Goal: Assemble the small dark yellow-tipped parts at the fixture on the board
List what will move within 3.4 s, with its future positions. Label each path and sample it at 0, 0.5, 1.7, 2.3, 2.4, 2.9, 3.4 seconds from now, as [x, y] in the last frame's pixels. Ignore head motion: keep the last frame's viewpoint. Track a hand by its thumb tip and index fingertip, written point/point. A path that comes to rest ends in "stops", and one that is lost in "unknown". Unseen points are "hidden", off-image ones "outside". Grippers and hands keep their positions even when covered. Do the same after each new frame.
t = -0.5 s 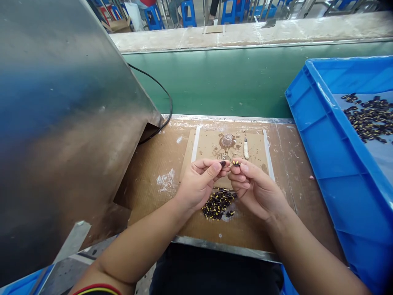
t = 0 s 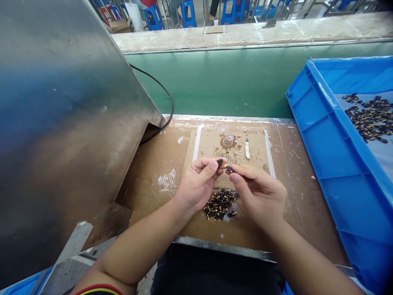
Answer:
left hand: [220, 163]/[218, 164] [226, 168]/[229, 162] [223, 166]/[220, 165] [223, 168]/[223, 166] [223, 168]/[223, 166] [223, 170]/[224, 165] [228, 171]/[232, 166]

